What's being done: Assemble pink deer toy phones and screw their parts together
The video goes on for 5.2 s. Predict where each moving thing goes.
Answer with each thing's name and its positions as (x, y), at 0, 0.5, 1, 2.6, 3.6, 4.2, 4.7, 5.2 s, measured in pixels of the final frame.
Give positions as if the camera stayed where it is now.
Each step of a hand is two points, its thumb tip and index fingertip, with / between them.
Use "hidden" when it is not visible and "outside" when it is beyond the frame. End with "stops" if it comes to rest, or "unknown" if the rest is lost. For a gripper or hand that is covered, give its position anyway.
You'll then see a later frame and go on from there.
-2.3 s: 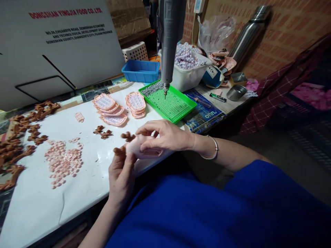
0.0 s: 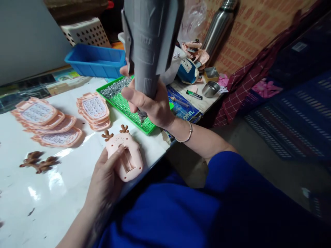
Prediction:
pink deer toy phone with antlers: (124, 155) (123, 157) (125, 160) (124, 160) (128, 172) (115, 161) (104, 153) (92, 151)
gray electric screwdriver: (149, 45) (131, 48) hidden (109, 50) (152, 40) (160, 51) hidden hidden
left hand: (132, 144)/(125, 138) (127, 145)/(122, 138) (126, 148)/(122, 141) (126, 146)/(123, 138) (136, 164)/(132, 153) (119, 159)/(124, 149) (103, 147)/(103, 134) (112, 149)/(100, 131)
right hand: (108, 74)/(112, 73) (44, 89)/(69, 76) unknown

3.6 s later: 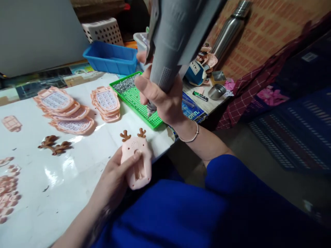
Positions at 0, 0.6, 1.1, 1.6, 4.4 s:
pink deer toy phone with antlers: (137, 161) (125, 149) (115, 143) (104, 139) hidden
gray electric screwdriver: (173, 41) (176, 51) hidden hidden (115, 37)
left hand: (145, 153)/(140, 145) (130, 147)/(132, 140) (114, 137)/(115, 125) (122, 139)/(112, 122) unknown
right hand: (126, 65)/(128, 70) (145, 75)/(143, 73) unknown

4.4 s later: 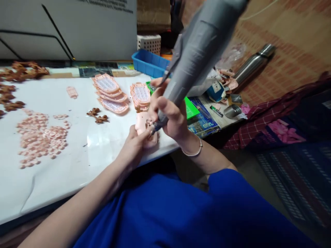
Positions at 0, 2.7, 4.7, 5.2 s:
gray electric screwdriver: (197, 55) hidden (224, 25) (224, 25)
circuit board with wired speaker: hidden hidden (81, 113) (133, 136)
right hand: (150, 96)/(141, 103) (116, 153)/(109, 157) (91, 121)/(77, 117) (133, 129)/(131, 131)

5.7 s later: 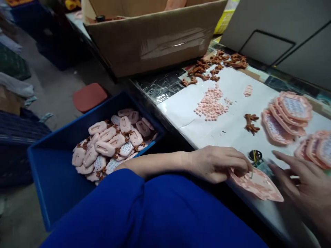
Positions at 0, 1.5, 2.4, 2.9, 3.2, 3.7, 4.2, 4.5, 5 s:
pink toy phone back shell: (256, 183) (255, 183) (260, 186) (270, 189) (266, 187) (259, 182) (258, 181) (262, 182) (272, 189)
circuit board with wired speaker: (264, 167) (247, 152) (252, 156) (247, 155) (251, 157) (244, 153) outside (321, 235) (313, 233)
left hand: (223, 169)/(240, 182) (233, 164)/(252, 177) (237, 180)/(252, 189) (244, 190)/(279, 212) (268, 216)/(287, 210) (254, 207)/(276, 203) (259, 212)/(275, 201) (260, 218)/(275, 202) (273, 201)/(285, 210)
right hand: (269, 166)/(261, 151) (279, 192)/(269, 186) (272, 198)/(258, 194) (259, 193)/(259, 194) (279, 200)/(269, 198) (254, 150)/(241, 148) outside outside/(328, 224) outside/(318, 224)

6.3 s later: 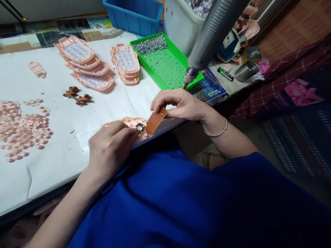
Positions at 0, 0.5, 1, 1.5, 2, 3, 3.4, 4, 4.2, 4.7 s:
circuit board with wired speaker: (156, 121) (132, 118) (138, 117) (137, 108) (140, 110) (139, 113) (135, 114) (138, 109) stops
left hand: (136, 130)/(135, 133) (136, 136)/(139, 138) (136, 135)/(138, 137) (137, 132)/(137, 134) (135, 131)/(136, 132) (130, 137)/(138, 136) (135, 143)/(139, 139) (138, 131)/(137, 138) (137, 127)/(134, 138) (136, 131)/(136, 134)
right hand: (160, 114)/(154, 114) (124, 119)/(124, 115) (138, 116)/(134, 107) (133, 102)/(143, 104) (136, 103)/(144, 106) (132, 105)/(142, 109) (128, 105)/(140, 110) (136, 103)/(144, 107) (136, 106)/(148, 109) (136, 105)/(146, 107)

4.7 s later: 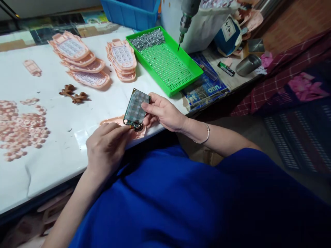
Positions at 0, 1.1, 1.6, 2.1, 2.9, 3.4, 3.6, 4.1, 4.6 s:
pink toy phone back shell: (123, 127) (123, 127) (124, 126) (125, 127) (126, 131) (125, 132) (124, 132) (121, 134) (112, 138)
circuit board with wired speaker: (137, 108) (139, 111) (139, 112) (133, 114) (127, 116) (125, 118) (124, 120) (122, 128) (120, 134)
left hand: (133, 129)/(134, 132) (133, 133)/(134, 135) (133, 131)/(131, 134) (129, 130)/(121, 136) (133, 131)/(122, 127) (133, 132)/(114, 122) (132, 134)/(105, 102) (113, 146)/(85, 107) (121, 143)/(83, 111)
right hand: (132, 102)/(143, 104) (136, 107)/(143, 106) (136, 110)/(144, 106) (131, 111)/(141, 109) (127, 110)/(124, 114) (122, 112)/(119, 111) (118, 114)/(120, 116) (113, 125)/(117, 122) (121, 142)/(113, 130)

